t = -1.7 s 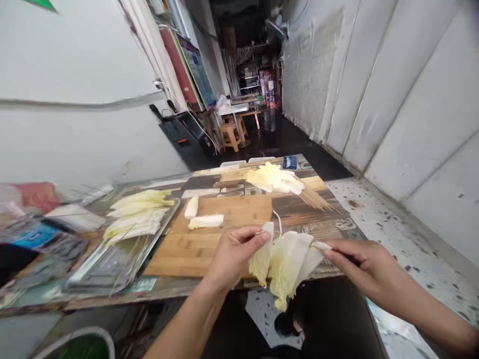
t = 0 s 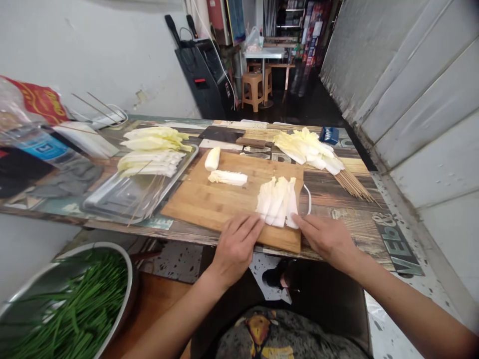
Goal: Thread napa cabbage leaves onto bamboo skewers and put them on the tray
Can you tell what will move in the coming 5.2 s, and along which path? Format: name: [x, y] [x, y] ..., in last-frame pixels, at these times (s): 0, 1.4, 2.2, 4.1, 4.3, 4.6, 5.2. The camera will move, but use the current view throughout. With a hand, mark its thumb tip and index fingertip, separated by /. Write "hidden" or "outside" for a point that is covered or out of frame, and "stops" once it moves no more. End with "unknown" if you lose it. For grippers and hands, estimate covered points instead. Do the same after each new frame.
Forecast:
right hand: [306, 226]/[294, 217] [326, 232]/[304, 219] [329, 234]/[307, 219] [318, 234]/[301, 221] [315, 233]/[299, 219] [319, 235]/[302, 220] [311, 229]/[296, 218]

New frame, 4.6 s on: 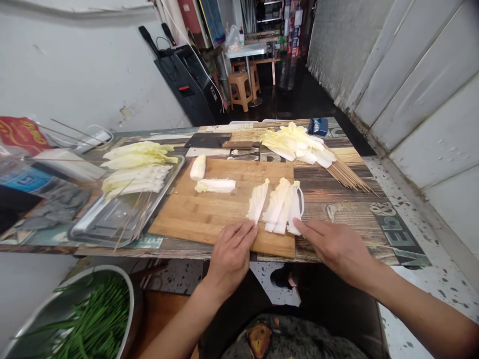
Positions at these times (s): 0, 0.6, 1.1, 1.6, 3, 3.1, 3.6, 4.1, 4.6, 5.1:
skewer of napa cabbage leaves: [276, 205] [272, 205] [270, 199] [259, 216] [210, 184] [214, 182] [252, 166] [237, 156] [108, 103] [257, 147]
left hand: [245, 240]/[260, 227] [246, 241]/[262, 227] [239, 241]/[240, 220] [241, 220]/[240, 191] [222, 228]/[234, 217] [223, 227]/[233, 218] [259, 221]/[251, 197] [235, 221]/[246, 215] [42, 182]/[98, 184] [241, 206]/[250, 218]
right hand: [314, 235]/[295, 221] [305, 230]/[289, 220] [302, 218]/[287, 210] [297, 213]/[308, 228] [234, 262]/[222, 261] [237, 258]/[226, 252] [276, 242]/[261, 234] [240, 249]/[232, 240] [210, 208]/[207, 208] [234, 185]/[239, 186]

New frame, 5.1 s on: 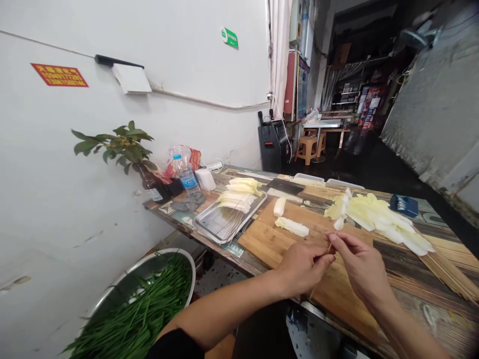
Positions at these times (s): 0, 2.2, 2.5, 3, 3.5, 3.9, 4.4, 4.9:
skewer of napa cabbage leaves: [341, 209] [329, 244] stops
bunch of yellow-leaved cabbage skewers: [244, 186] hidden [240, 168] [247, 164] [244, 160] [218, 182] [216, 215] [225, 214]
bunch of pale cabbage skewers: [236, 201] [239, 199] [238, 199] [239, 198] [243, 196] [246, 200] [244, 196] [244, 196]
left hand: [333, 256]/[336, 271] [238, 231]/[235, 230] [244, 223]/[237, 226] [239, 219]/[237, 219] [238, 219]/[237, 216] [232, 225]/[230, 227] [216, 208]/[222, 196] [225, 212]/[229, 202]

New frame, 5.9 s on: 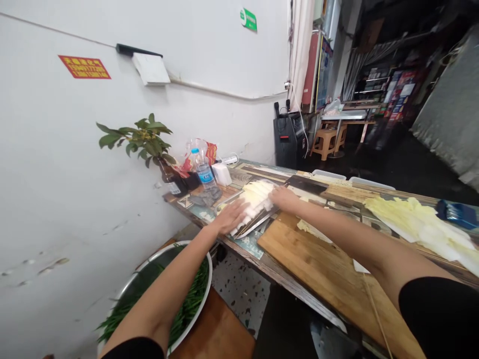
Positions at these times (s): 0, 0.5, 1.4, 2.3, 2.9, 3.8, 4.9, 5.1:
skewer of napa cabbage leaves: [362, 265] [362, 265] [386, 259] [235, 204] [255, 196] stops
bunch of yellow-leaved cabbage skewers: [247, 206] [246, 207] [234, 213] stops
left hand: [247, 214]/[249, 204] [241, 216]/[244, 205] [336, 299]/[335, 293] [250, 233]/[232, 222] [252, 229]/[245, 211] [384, 223]/[437, 214] [392, 235]/[396, 231] [391, 233]/[393, 232]
right hand: [271, 204]/[270, 197] [331, 215]/[329, 219] [363, 282]/[369, 283] [255, 192]/[253, 192] [323, 219]/[319, 215] outside [471, 277]/outside unknown

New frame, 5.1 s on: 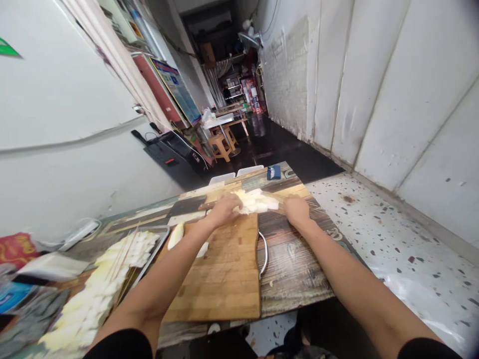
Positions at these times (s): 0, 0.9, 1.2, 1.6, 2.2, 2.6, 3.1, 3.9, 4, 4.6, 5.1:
bamboo skewer: hidden hidden [299, 210] [271, 238] [279, 231] [273, 244] [255, 279] [273, 350] [273, 348] [276, 351] [279, 355]
napa cabbage leaf: [241, 206] [232, 241] [232, 241] [232, 241] [225, 223] [196, 253] [210, 281] [244, 302] [243, 302] [245, 301] [251, 300]
napa cabbage leaf: hidden [233, 256] [210, 276] [229, 261] [238, 243] stops
napa cabbage leaf: hidden [235, 243] [235, 243] [235, 243] [227, 225] [222, 241] stops
left hand: [239, 212]/[241, 210] [234, 263]/[241, 256] [223, 291]/[233, 276] [227, 272]/[235, 267] [231, 222]/[226, 229] [193, 244]/[187, 260] [201, 287]/[200, 279] [218, 334]/[221, 333] [219, 334]/[220, 332] [221, 334]/[224, 334] [212, 347]/[223, 343]

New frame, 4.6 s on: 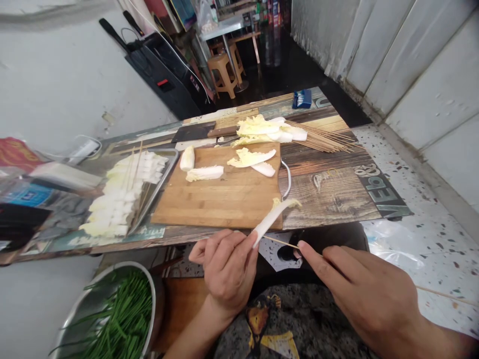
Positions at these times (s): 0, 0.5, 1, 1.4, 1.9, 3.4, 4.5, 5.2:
bamboo skewer: [314, 252] [318, 255] [323, 258] [336, 262] [300, 249] [257, 334] [310, 336] [318, 333]
napa cabbage leaf: [272, 216] [275, 218] [276, 218] [286, 226] [295, 224] [286, 325] [291, 352] [288, 348]
left hand: [253, 236]/[257, 236] [241, 246]/[252, 244] [248, 250]/[263, 246] [266, 263]/[279, 253] [287, 273]/[302, 258] [291, 313]/[304, 303] [291, 334]/[308, 350] [292, 334]/[303, 334]
right hand: [330, 269]/[302, 246] [330, 273]/[304, 248] [333, 274]/[310, 251] [317, 263]/[297, 255] [321, 261]/[307, 262] [315, 306]/[299, 294] [342, 338]/[302, 324] [362, 325]/[324, 313]

